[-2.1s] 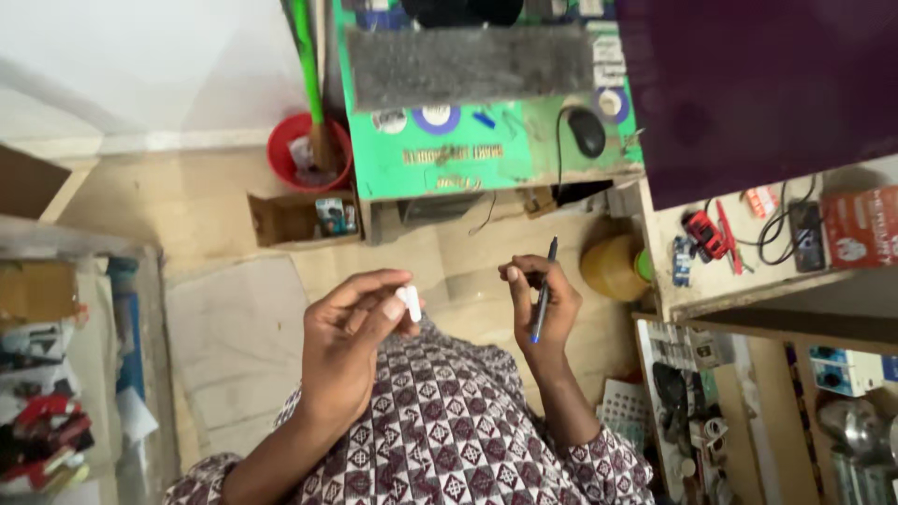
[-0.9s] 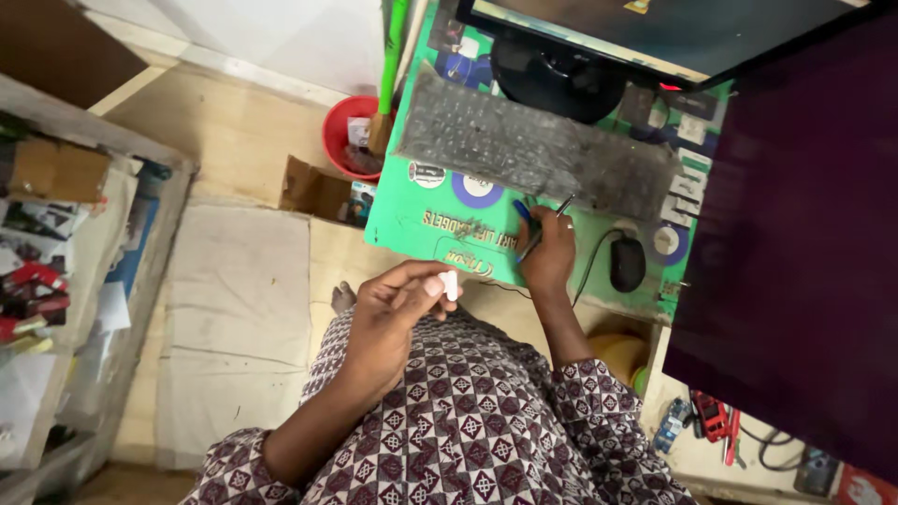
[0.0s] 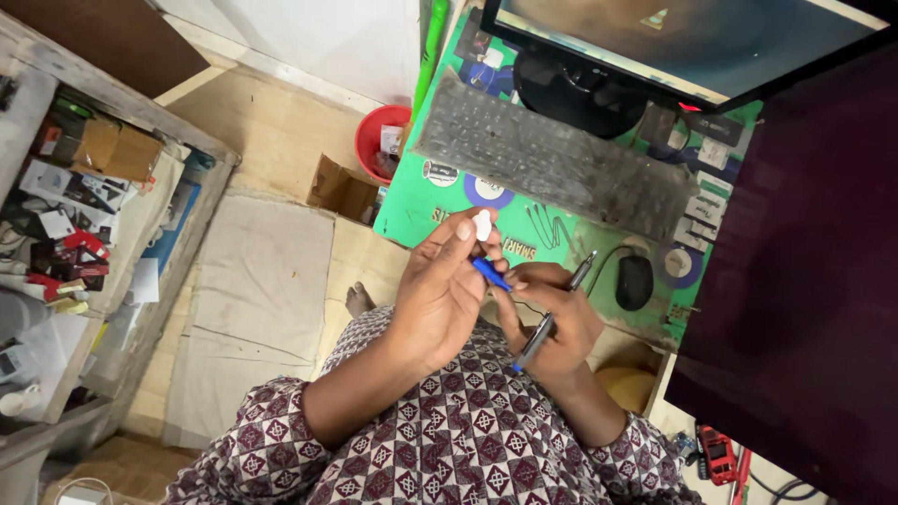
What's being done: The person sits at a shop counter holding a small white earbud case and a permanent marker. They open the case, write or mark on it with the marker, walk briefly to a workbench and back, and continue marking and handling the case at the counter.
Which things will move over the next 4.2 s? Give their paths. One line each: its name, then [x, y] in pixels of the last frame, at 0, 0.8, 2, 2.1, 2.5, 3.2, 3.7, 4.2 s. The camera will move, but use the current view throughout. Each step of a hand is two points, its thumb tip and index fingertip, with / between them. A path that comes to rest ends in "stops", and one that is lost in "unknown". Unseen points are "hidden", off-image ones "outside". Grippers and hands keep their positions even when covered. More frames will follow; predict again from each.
white earbud: [483, 224] [519, 293] [559, 351] [559, 351] [556, 355] [550, 357] [550, 355] [550, 344]
black permanent marker with blue end: [551, 316] [654, 392] [641, 455] [641, 455] [637, 457] [631, 458] [630, 458] [658, 461]
left hand: [460, 229]/[485, 222] [517, 306]/[504, 272] [559, 363]/[545, 335] [557, 364]/[543, 336] [556, 368]/[541, 340] [550, 368]/[535, 340] [551, 366]/[535, 340] [544, 356]/[532, 325]
right hand: [496, 288]/[524, 283] [636, 376]/[674, 351] [594, 402]/[629, 402] [591, 406]/[627, 402] [586, 403]/[616, 401] [580, 403]/[612, 400] [579, 403]/[607, 399] [623, 417]/[654, 416]

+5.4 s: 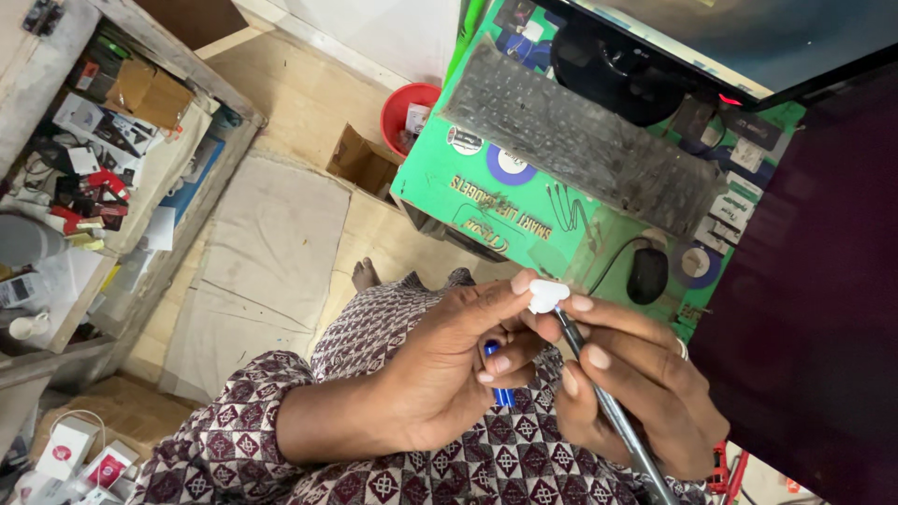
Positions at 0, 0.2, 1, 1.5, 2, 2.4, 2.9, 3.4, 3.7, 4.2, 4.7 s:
white earbud: [547, 295] [549, 295] [549, 296] [549, 293] [461, 210] [464, 244] [491, 246] [515, 254] [520, 258] [533, 267] [551, 289]
black permanent marker with blue end: [612, 407] [611, 408] [611, 410] [614, 409] [579, 430] [601, 438] [583, 366] [571, 413] [590, 424] [571, 394] [557, 365]
blue marker cap: [500, 379] [497, 378] [498, 379] [500, 376] [475, 325] [483, 314] [503, 305] [488, 306] [483, 301] [494, 309] hidden
left hand: [516, 279]/[545, 308] [515, 279]/[544, 307] [518, 279]/[542, 310] [517, 278]/[549, 307] [437, 211]/[479, 221] [442, 234]/[485, 244] [469, 247]/[498, 254] [487, 245]/[520, 259] [494, 250]/[515, 257] [513, 263]/[530, 261] [530, 288]/[542, 280]
right hand: [568, 362]/[595, 345] [563, 352]/[588, 342] [561, 351]/[589, 342] [563, 352]/[591, 343] [539, 406]/[563, 385] [592, 457]/[599, 416] [505, 330]/[545, 336] [537, 401]/[564, 394] [553, 388]/[602, 391] [534, 359]/[547, 352] [514, 336]/[529, 323]

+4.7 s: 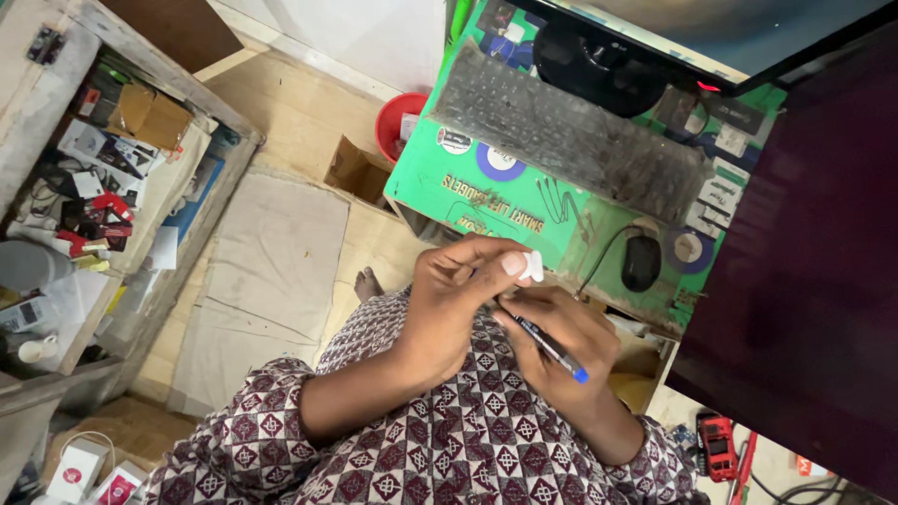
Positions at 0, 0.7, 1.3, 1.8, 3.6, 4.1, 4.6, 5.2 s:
white earbud: [532, 267] [580, 225] [502, 224] [556, 273] [633, 366] [570, 299] [524, 301] [540, 313]
black permanent marker with blue end: [542, 339] [576, 280] [576, 251] [657, 318] hidden hidden hidden hidden
left hand: [511, 266]/[523, 259] [569, 213]/[580, 220] [497, 213]/[502, 218] [545, 276]/[548, 253] [617, 363]/[634, 339] [558, 303]/[562, 281] [519, 297]/[525, 274] [532, 312]/[540, 293]
right hand: [499, 315]/[512, 301] [552, 274]/[564, 270] [561, 248]/[567, 247] [625, 309]/[620, 307] unknown

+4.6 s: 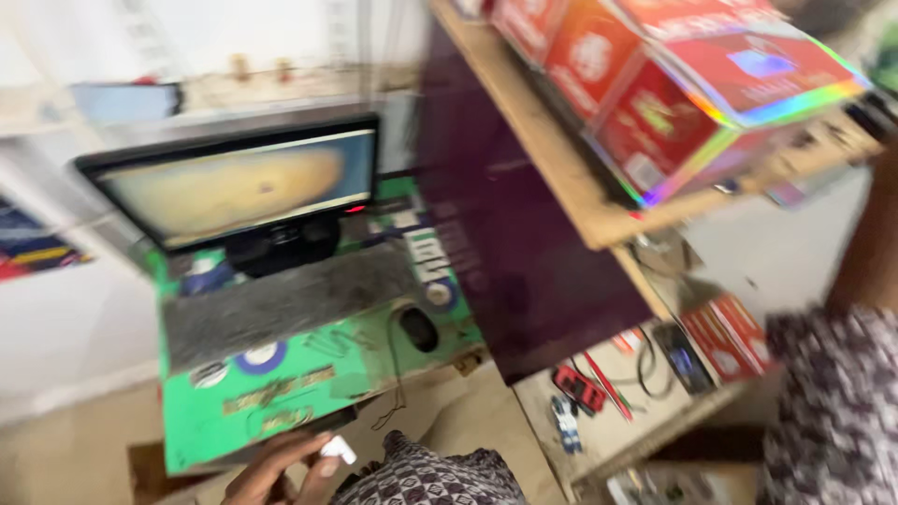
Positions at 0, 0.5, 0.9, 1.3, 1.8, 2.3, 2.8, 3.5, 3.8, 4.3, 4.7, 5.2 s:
white earbud: [338, 449] [354, 446] [332, 443] [227, 484] outside outside hidden hidden hidden hidden hidden hidden
left hand: [332, 451]/[321, 430] [350, 451]/[339, 433] [322, 455]/[307, 435] [229, 494]/[203, 480] outside outside unknown
right hand: [852, 119]/[869, 101] [880, 129]/[896, 113] unknown

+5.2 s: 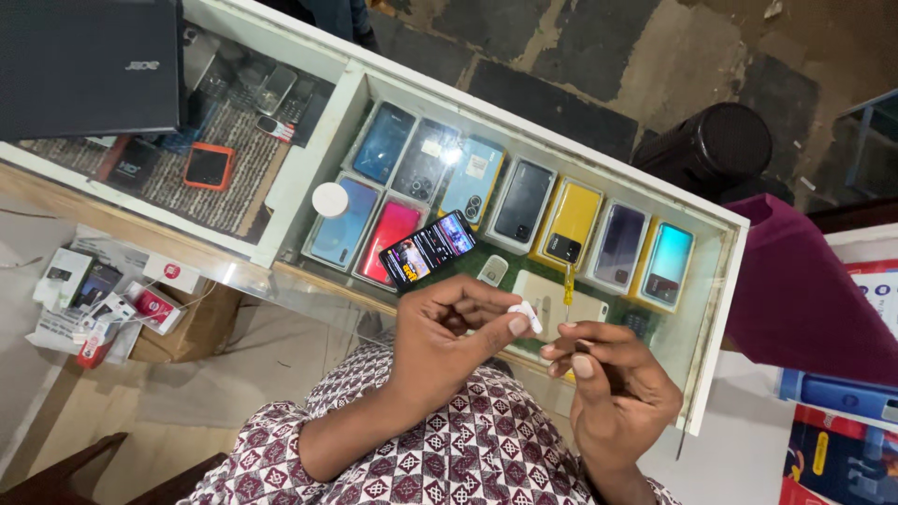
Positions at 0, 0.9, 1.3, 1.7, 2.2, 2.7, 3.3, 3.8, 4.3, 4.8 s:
white earbud: [526, 314] [520, 327] [513, 323] [513, 319] [510, 296] [463, 264] [444, 240] [451, 246] [444, 270] [452, 296]
small yellow and black hand tool: [568, 368] hidden hidden [612, 345] [563, 376] [513, 324] [495, 290] [484, 295] [482, 309] [492, 332]
left hand: [516, 322]/[516, 303] [512, 334]/[514, 318] [505, 334]/[502, 317] [512, 329]/[503, 311] [498, 310]/[493, 288] [446, 270]/[452, 250] [430, 254]/[431, 229] [438, 262]/[436, 236] [433, 290]/[427, 262] [438, 315]/[434, 285]
right hand: [585, 358]/[584, 347] [739, 474]/[733, 458] [693, 396]/[686, 392] [629, 324]/[626, 324] [574, 352]/[583, 352] [499, 307]/[514, 315] [477, 271]/[494, 270] [482, 276]/[494, 275] [476, 297]/[483, 297] [484, 323]/[494, 324]

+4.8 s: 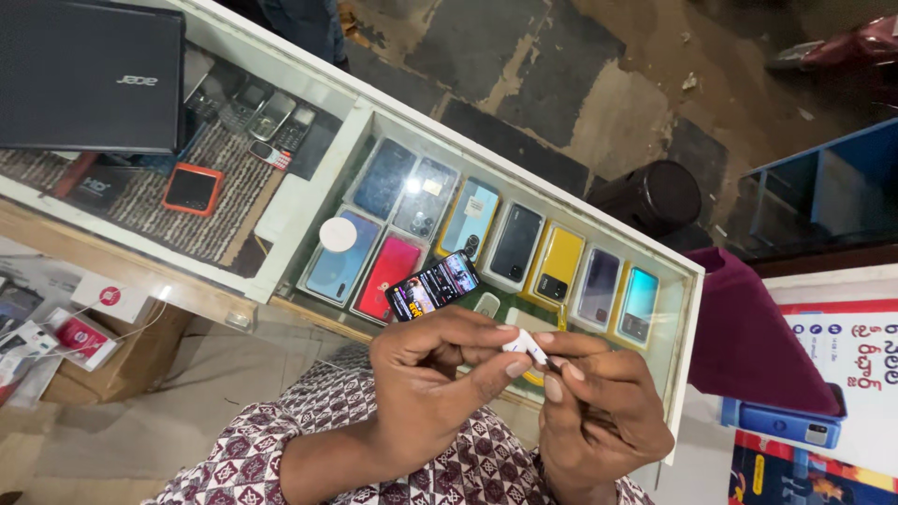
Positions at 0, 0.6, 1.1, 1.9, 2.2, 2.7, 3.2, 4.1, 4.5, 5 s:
white earbud: [526, 345] [513, 316] [520, 313] [459, 312] [470, 309] [474, 303] [482, 304] [527, 298] [498, 296] [495, 289]
small yellow and black hand tool: [539, 376] [523, 344] hidden hidden hidden hidden hidden [136, 456] [177, 454] [248, 407]
left hand: [512, 363]/[508, 334] [504, 332]/[500, 306] [508, 324]/[508, 305] [449, 324]/[445, 304] [459, 321]/[456, 301] [463, 316]/[460, 294] [470, 319]/[467, 296] [549, 296]/[546, 279] [522, 294]/[518, 273] [515, 288]/[512, 272]
right hand: [551, 370]/[566, 372] [536, 345]/[550, 339] [538, 338]/[554, 337] [485, 334]/[500, 332] [496, 330]/[512, 327] [498, 325]/[515, 324] [505, 330]/[521, 331] [144, 471]/[144, 450] outside/[134, 499] outside/[109, 504]

